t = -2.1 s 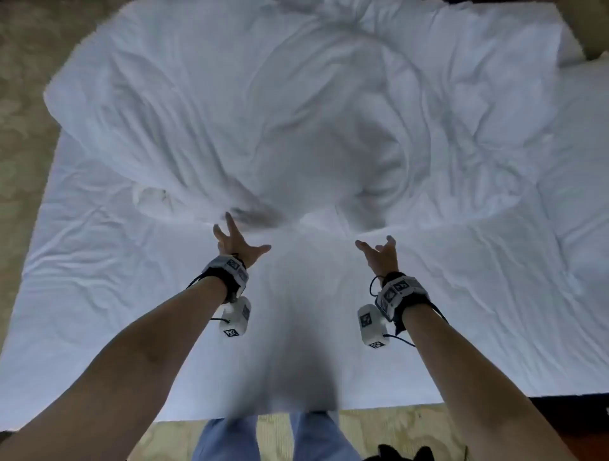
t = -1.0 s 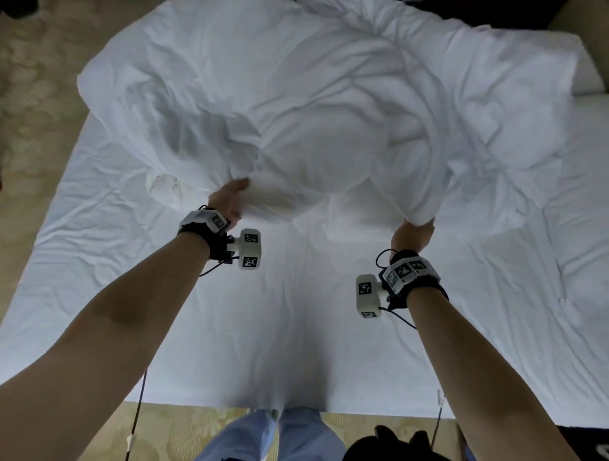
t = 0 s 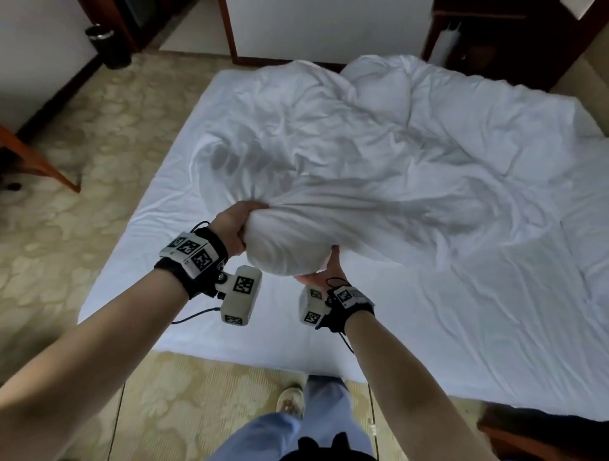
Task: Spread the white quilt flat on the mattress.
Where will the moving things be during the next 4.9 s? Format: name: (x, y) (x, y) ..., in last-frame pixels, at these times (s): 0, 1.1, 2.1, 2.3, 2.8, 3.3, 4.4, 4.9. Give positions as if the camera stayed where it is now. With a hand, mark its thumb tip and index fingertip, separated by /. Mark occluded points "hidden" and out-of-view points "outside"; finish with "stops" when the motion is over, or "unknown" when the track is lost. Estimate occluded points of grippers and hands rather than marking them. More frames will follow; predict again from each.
white quilt: (371, 166) (354, 224) (329, 174) (331, 176) (346, 169) (354, 174) (287, 190) (319, 177)
left hand: (271, 209)/(264, 214) (271, 365)/(256, 370) (239, 280)/(242, 294) (246, 263)/(253, 287) (243, 232)/(246, 243) (127, 189)/(120, 186) (99, 288)/(102, 283) (133, 256)/(151, 267)
right hand: (327, 235)/(303, 251) (381, 375)/(385, 387) (314, 262)/(311, 253) (327, 252)/(322, 246) (360, 244)/(359, 239) (272, 260)/(271, 263) (149, 305)/(145, 275) (202, 255)/(198, 236)

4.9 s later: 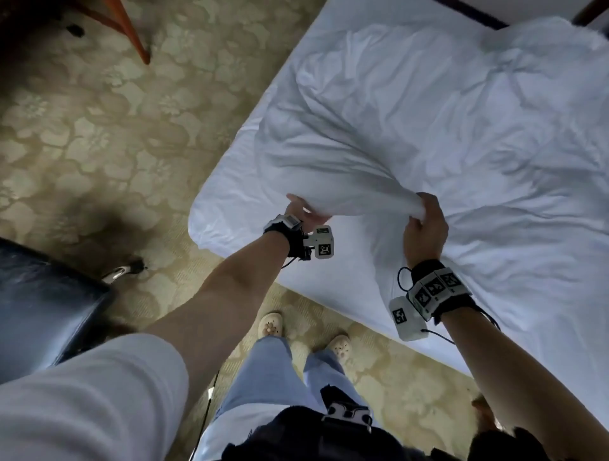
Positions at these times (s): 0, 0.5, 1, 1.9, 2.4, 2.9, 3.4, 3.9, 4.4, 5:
white quilt: (462, 152) (458, 158) (385, 157) (395, 195) (395, 195) (418, 187) (421, 156) (413, 149) (406, 163) (407, 170)
left hand: (317, 187)/(318, 201) (262, 113)/(256, 125) (148, 213)/(139, 210) (376, 287)/(367, 262) (504, 348)/(508, 296) (512, 264)/(508, 264) (501, 193)/(506, 194) (447, 150)/(443, 134) (468, 191)/(484, 163) (473, 191)/(486, 165)
right hand: (419, 219)/(416, 197) (403, 224)/(398, 195) (316, 249)/(297, 232) (487, 329)/(503, 333) (554, 341)/(557, 338) (556, 315)/(557, 310) (606, 227)/(602, 235) (563, 127)/(582, 110) (554, 185)/(562, 166) (518, 220)/(504, 221)

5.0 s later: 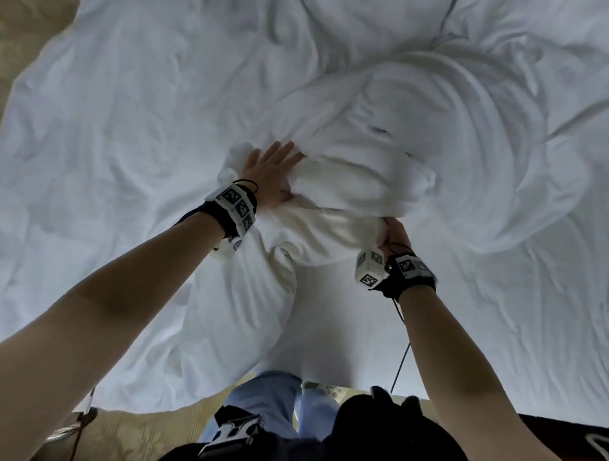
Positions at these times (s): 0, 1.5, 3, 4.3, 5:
white quilt: (295, 143) (341, 214) (434, 242) (537, 287) (591, 315)
left hand: (293, 195)/(302, 151) outside outside outside outside
right hand: (371, 213)/(362, 213) (547, 442)/(536, 441) outside outside outside

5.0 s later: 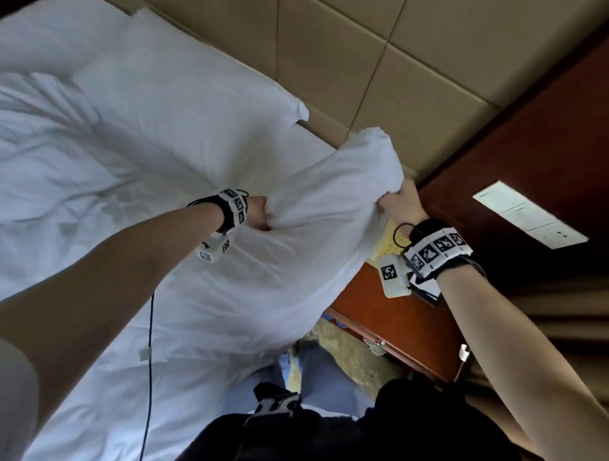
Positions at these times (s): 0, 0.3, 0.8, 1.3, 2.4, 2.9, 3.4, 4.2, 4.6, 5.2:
white quilt: (152, 252) (143, 252) (125, 257) (161, 236) (176, 157) (176, 157) (176, 157) (63, 185) (59, 175) (40, 134)
left hand: (275, 235)/(267, 222) (263, 182)/(259, 172) (273, 181)/(271, 165) (250, 153)/(238, 152) (296, 120)/(290, 100) (205, 165)/(196, 148) (115, 133)/(102, 115) (129, 156)/(131, 161) (143, 150)/(157, 129) (116, 69)/(120, 73)
right hand: (383, 202)/(383, 196) (357, 203)/(371, 174) (316, 174)/(316, 165) (366, 158)/(359, 148) (354, 159)/(351, 155) (290, 164)/(286, 158) (205, 97)/(202, 72) (170, 130)/(182, 125) (183, 152)/(182, 150) (182, 94)/(181, 87)

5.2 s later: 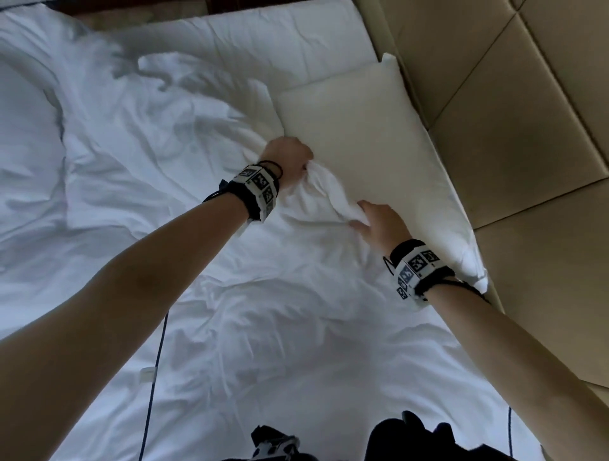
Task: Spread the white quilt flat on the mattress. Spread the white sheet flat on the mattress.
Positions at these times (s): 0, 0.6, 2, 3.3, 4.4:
white quilt: (171, 219) (219, 173) (232, 335) (198, 165) (198, 165)
left hand: (302, 161)/(304, 161) (420, 103)/(428, 76) (297, 453)/(296, 405) outside outside
right hand: (349, 221)/(356, 207) (477, 144)/(468, 146) (433, 420)/(440, 420) outside outside

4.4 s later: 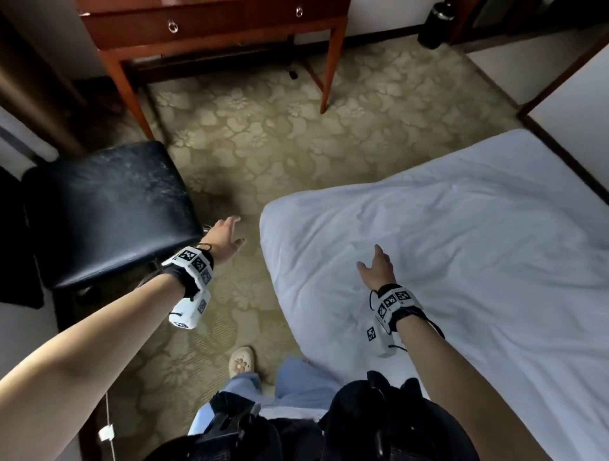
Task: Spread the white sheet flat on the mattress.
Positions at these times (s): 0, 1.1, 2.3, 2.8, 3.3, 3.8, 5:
white quilt: (466, 285) (466, 285) (430, 208) (421, 195) (428, 223) (415, 228) (424, 167)
left hand: (243, 240)/(235, 218) (348, 168)/(352, 165) (393, 182)/(393, 185) (406, 166)/(407, 172) (393, 190)/(385, 191) (355, 199)/(348, 208) unknown
right hand: (360, 262)/(379, 246) (367, 198)/(382, 207) (341, 187)/(329, 177) (333, 199)/(344, 192) (317, 211)/(296, 231) (280, 212)/(271, 224) (279, 190)/(279, 187)

